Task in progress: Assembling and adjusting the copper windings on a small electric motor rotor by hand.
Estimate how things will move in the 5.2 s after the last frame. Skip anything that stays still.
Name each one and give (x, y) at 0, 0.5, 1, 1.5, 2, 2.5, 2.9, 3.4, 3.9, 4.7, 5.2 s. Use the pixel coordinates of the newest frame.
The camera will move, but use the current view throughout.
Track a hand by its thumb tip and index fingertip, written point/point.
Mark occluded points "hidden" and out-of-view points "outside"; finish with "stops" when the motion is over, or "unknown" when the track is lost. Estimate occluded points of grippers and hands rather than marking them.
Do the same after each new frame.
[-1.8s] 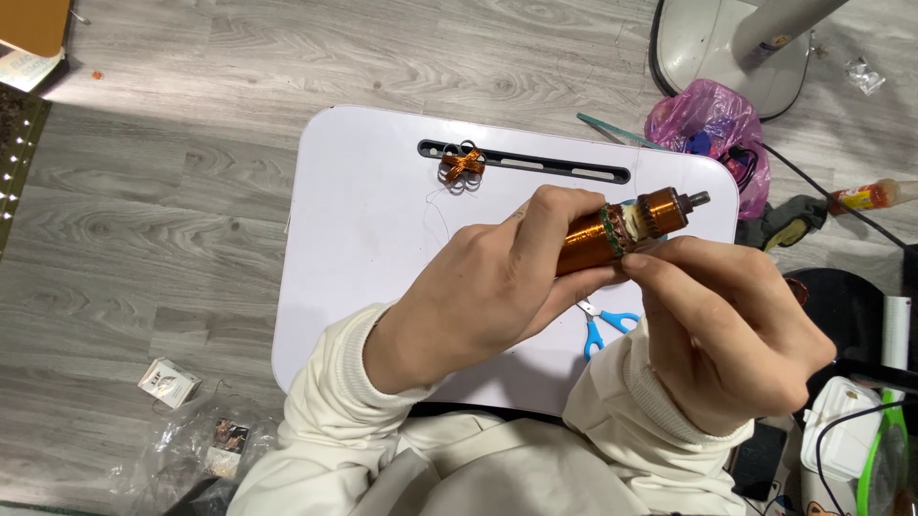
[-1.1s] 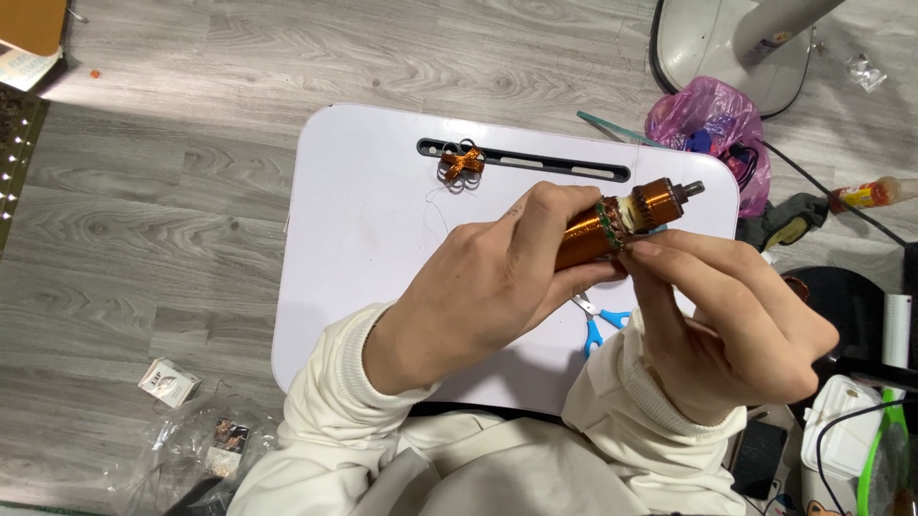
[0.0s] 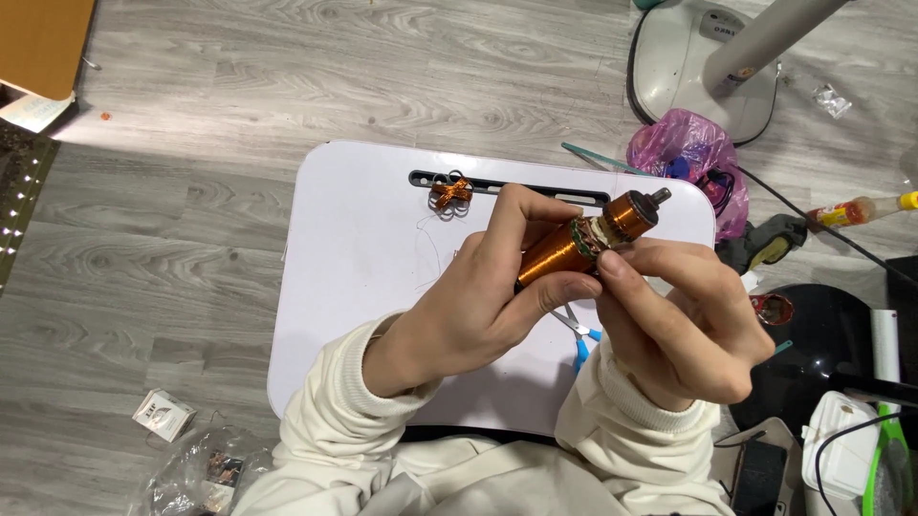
copper-wound motor rotor: (581, 241) (583, 237) (588, 238) (588, 243) (588, 244) (588, 242) (580, 249) (587, 271) (580, 265) (581, 260) (583, 254)
left hand: (590, 283)/(568, 223) (587, 271)/(573, 220) (591, 275)/(574, 225) (583, 269)/(574, 225) (581, 266)/(574, 223) (575, 264)/(578, 219) (582, 283)/(579, 238) (564, 257)/(588, 259) (584, 301)/(584, 262) (583, 298)/(588, 256) (593, 297)/(596, 229)
right hand: (600, 266)/(617, 262) (604, 251)/(616, 259) (603, 277)/(616, 256) (621, 260)/(620, 268) (611, 268)/(619, 272) (608, 262)/(605, 271) (626, 274)/(638, 265) (633, 289)/(639, 233) (615, 292)/(621, 240) (612, 283)/(618, 250) (609, 276)/(627, 243)

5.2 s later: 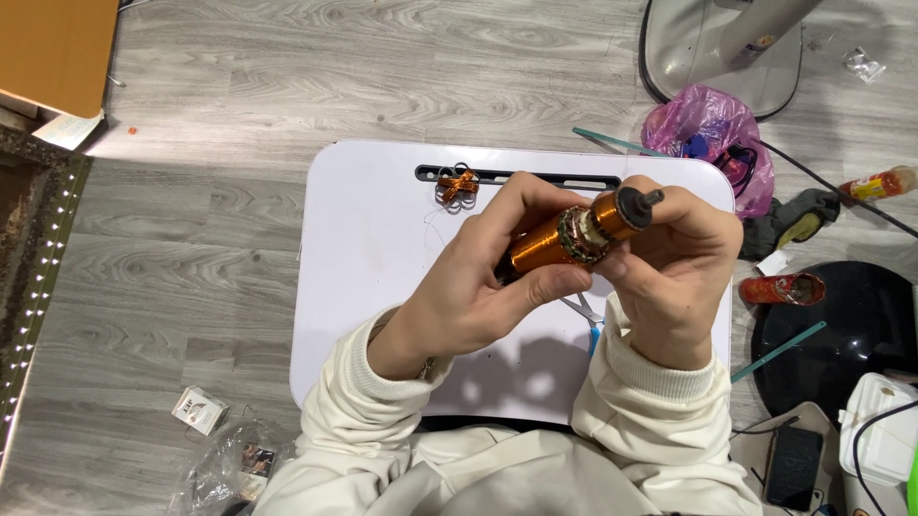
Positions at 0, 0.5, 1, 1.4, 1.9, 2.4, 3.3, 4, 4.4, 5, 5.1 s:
copper-wound motor rotor: (577, 236) (576, 238) (585, 258) (589, 253) (590, 251) (596, 220) (603, 215) (597, 204) (598, 204) (597, 224) (597, 229)
left hand: (585, 278)/(588, 210) (586, 278)/(588, 200) (581, 289)/(592, 228) (573, 275)/(604, 233) (572, 264)/(609, 229) (601, 252)/(588, 181) (605, 231)/(594, 179) (605, 229)/(586, 170) (598, 219)/(587, 168) (601, 248)/(588, 180) (601, 252)/(591, 187)
right hand: (606, 257)/(623, 223) (599, 271)/(613, 214) (600, 290)/(597, 218) (620, 284)/(598, 222) (611, 275)/(616, 251) (667, 244)/(710, 223) (611, 238)/(611, 238) (616, 219)/(628, 218) (623, 225)/(616, 228) (633, 238)/(657, 178) (634, 250)/(652, 187)

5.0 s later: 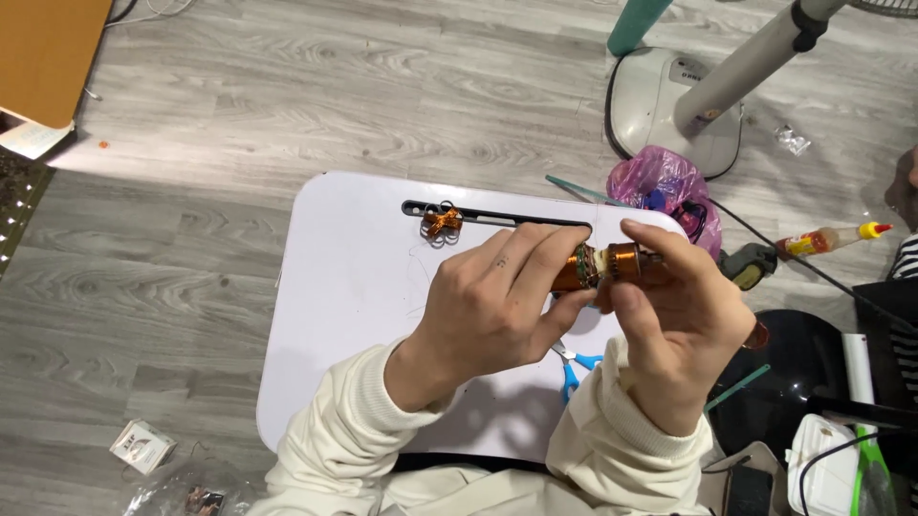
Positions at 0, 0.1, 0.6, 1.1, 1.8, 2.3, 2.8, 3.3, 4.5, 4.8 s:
copper-wound motor rotor: (585, 267) (586, 271) (595, 286) (590, 293) (587, 293) (589, 291) (581, 269) (581, 269) (583, 288) (580, 282)
left hand: (592, 289)/(580, 228) (591, 292)/(582, 234) (597, 313)/(596, 250) (586, 311)/(583, 260) (580, 313)/(581, 265) (580, 313)/(577, 262) (577, 289)/(572, 239) (584, 284)/(574, 240) (579, 309)/(578, 254) (576, 305)/(576, 252)
right hand: (616, 281)/(635, 229) (617, 292)/(632, 237) (600, 301)/(620, 262) (593, 301)/(611, 279) (582, 302)/(600, 284) (582, 294)/(605, 291) (577, 285)/(586, 257) (590, 279)/(595, 265) (586, 303)/(602, 283) (584, 292)/(599, 275)

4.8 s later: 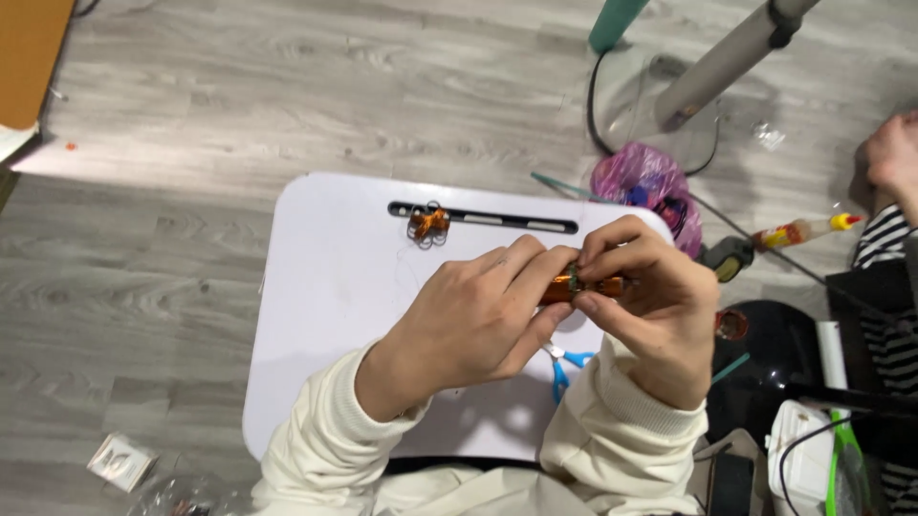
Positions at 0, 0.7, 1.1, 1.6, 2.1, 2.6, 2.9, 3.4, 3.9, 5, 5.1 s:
copper-wound motor rotor: (572, 284) (585, 241) (587, 246) (582, 251) (579, 261) (582, 272) (586, 274) (582, 272) (575, 273) (591, 280) (590, 278)
left hand: (569, 306)/(567, 253) (568, 272)/(580, 209) (573, 278)/(568, 210) (546, 275)/(581, 271) (547, 277)/(572, 274) (550, 283)/(569, 289) (550, 279)/(569, 291) (552, 277)/(565, 284) (556, 288)/(552, 285) (579, 296)/(588, 233) (575, 298)/(579, 232)
right hand: (576, 294)/(591, 276) (599, 268)/(589, 188) (600, 265)/(582, 193) (605, 281)/(565, 210) (601, 280)/(569, 218) (609, 275)/(573, 227) (612, 273)/(568, 238) (605, 272)/(566, 234) (602, 266)/(554, 234) (636, 281)/(570, 257) (612, 301)/(559, 257)

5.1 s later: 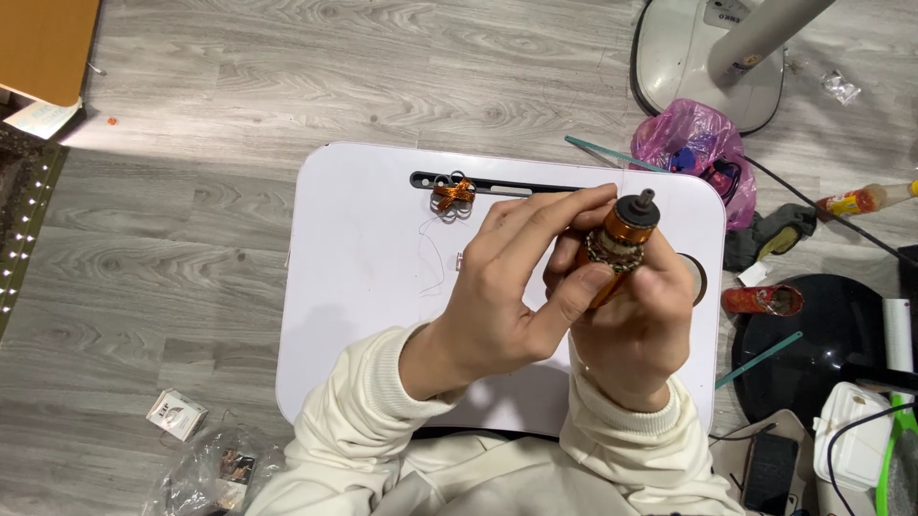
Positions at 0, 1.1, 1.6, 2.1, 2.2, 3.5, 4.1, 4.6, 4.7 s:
copper-wound motor rotor: (617, 248) (603, 260) (595, 263) (576, 261) (589, 260) (598, 265) (602, 265) (600, 253) (597, 252)
left hand: (598, 269)/(606, 196) (574, 279)/(574, 267) (562, 288)/(564, 278) (548, 278)/(538, 269) (550, 279)/(541, 275) (556, 282)/(557, 274) (561, 280)/(561, 272) (556, 279)/(564, 261) (550, 275)/(557, 260)
right hand: (641, 273)/(584, 225) (620, 283)/(584, 222) (609, 286)/(580, 234) (573, 285)/(557, 226) (578, 285)/(571, 230) (594, 289)/(587, 232) (597, 293)/(583, 241) (595, 279)/(593, 208) (591, 275)/(601, 206)

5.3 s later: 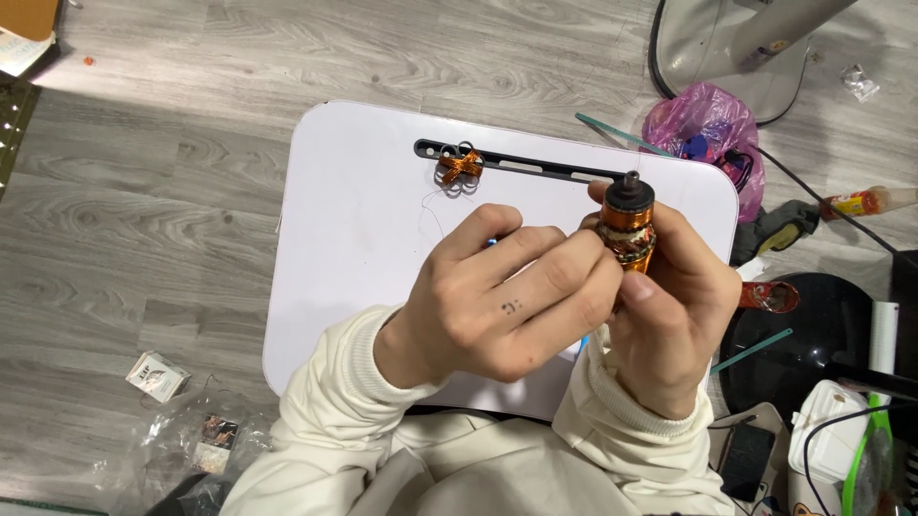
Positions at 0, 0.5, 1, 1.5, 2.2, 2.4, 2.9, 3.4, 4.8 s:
copper-wound motor rotor: (628, 238) (631, 253) (703, 251) (624, 238) (659, 229) (615, 219) (688, 181) (638, 202) (607, 193)
left hand: (607, 264)/(609, 262) (605, 275)/(594, 273) (544, 243)/(560, 219) (611, 270)/(604, 254) (655, 325)/(621, 217) (626, 277)/(598, 268) (628, 249)/(617, 131) (647, 240)/(649, 174) (629, 228)/(621, 157)
right hand: (633, 277)/(617, 199) (651, 278)/(639, 209) (726, 268)/(702, 218) (649, 251)/(622, 192) (681, 253)/(678, 179) (635, 249)/(628, 176) (725, 192)/(690, 118) (666, 222)/(678, 124) (679, 240)/(684, 230)

